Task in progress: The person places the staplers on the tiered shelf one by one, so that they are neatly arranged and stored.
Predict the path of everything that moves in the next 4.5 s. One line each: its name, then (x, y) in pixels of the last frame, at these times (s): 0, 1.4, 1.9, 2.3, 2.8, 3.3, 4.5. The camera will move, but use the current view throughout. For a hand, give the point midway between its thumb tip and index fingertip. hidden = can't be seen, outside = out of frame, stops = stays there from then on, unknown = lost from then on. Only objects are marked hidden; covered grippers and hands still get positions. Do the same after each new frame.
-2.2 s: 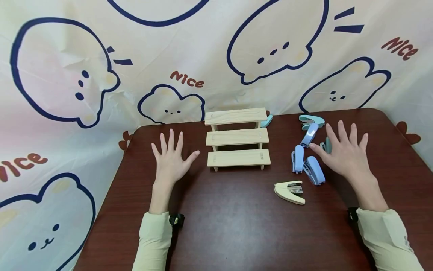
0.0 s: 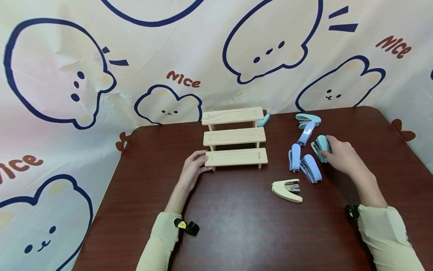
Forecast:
small mint teal stapler: (321, 148) (331, 128) (323, 121) (314, 115) (302, 106) (294, 104) (261, 103)
right hand: (320, 145) (335, 124) (325, 118) unknown

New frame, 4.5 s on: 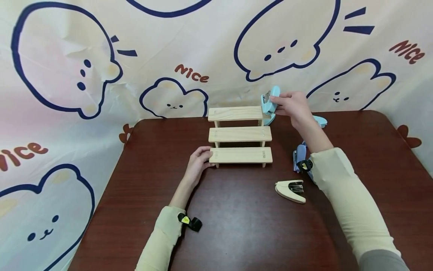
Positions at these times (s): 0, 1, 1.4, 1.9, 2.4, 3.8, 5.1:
right hand: (267, 98) (260, 101) (258, 104) (267, 95) (306, 112) (310, 132) (310, 134)

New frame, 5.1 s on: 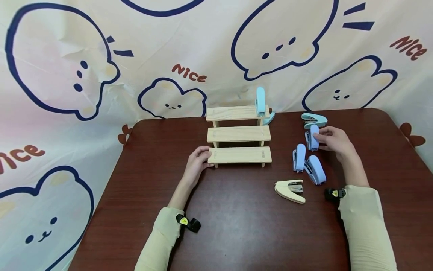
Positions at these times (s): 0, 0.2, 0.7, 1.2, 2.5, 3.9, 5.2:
small periwinkle blue stapler: (313, 138) (313, 137) (314, 138) (316, 137) (318, 131) (314, 125) hidden
right hand: (310, 133) (311, 132) (310, 134) (314, 133) (316, 124) (315, 116) unknown

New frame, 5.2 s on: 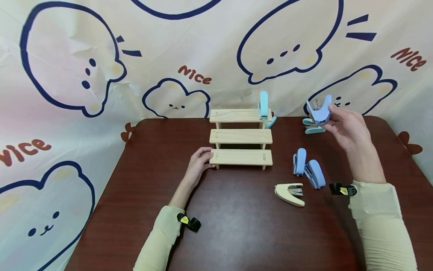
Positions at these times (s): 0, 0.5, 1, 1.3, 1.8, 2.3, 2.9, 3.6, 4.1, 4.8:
small periwinkle blue stapler: hidden (318, 109) (312, 106) (306, 105) (296, 104) (286, 103) (272, 103) (256, 103) (246, 103) (239, 105)

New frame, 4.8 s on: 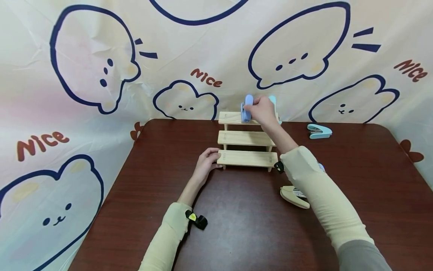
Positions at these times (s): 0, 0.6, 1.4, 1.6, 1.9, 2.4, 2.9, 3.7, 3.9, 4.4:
right hand: (242, 106) (242, 108) (242, 108) (243, 109) (247, 106) (289, 102) (318, 117) (315, 137) (317, 136) (317, 132)

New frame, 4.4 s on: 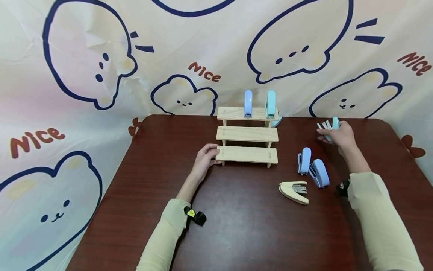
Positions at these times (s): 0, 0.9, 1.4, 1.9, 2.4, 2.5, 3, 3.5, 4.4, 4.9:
small mint teal stapler: (329, 128) (327, 127) (328, 126) (328, 125) (332, 119) (333, 117) (334, 111) (326, 110) (313, 102) (303, 100)
right hand: (318, 127) (327, 119) unknown

